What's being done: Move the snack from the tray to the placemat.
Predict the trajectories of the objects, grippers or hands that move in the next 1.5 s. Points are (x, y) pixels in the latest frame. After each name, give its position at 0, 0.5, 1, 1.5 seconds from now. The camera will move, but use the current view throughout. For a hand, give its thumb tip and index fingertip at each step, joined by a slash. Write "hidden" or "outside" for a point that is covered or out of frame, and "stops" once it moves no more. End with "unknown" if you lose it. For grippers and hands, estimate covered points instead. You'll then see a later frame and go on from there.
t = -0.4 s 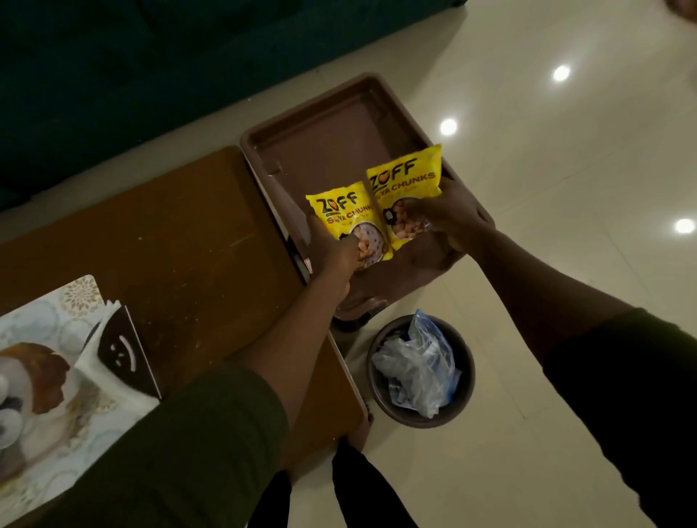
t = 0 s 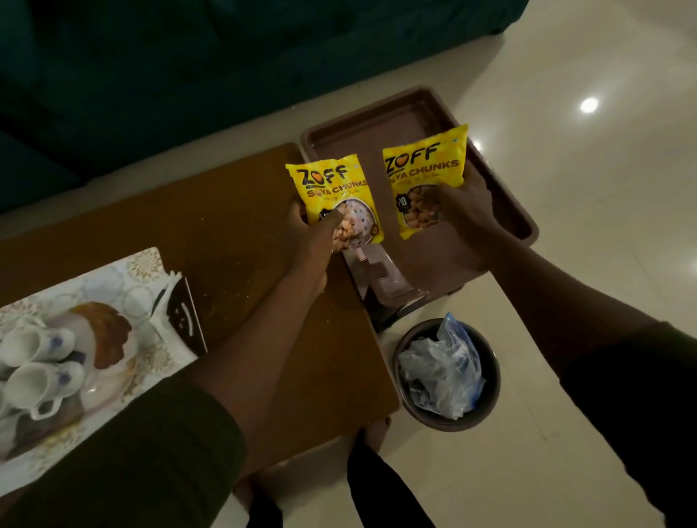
yellow Zoff soya chunks packet: (337, 202) (100, 226) outside outside
yellow Zoff soya chunks packet: (425, 180) (211, 181) (29, 267) (98, 334)
left hand: (342, 210)/(325, 198) (94, 230)/(85, 233) outside outside
right hand: (427, 192)/(429, 171) (195, 181)/(215, 164) (18, 271)/(44, 233) (96, 332)/(113, 304)

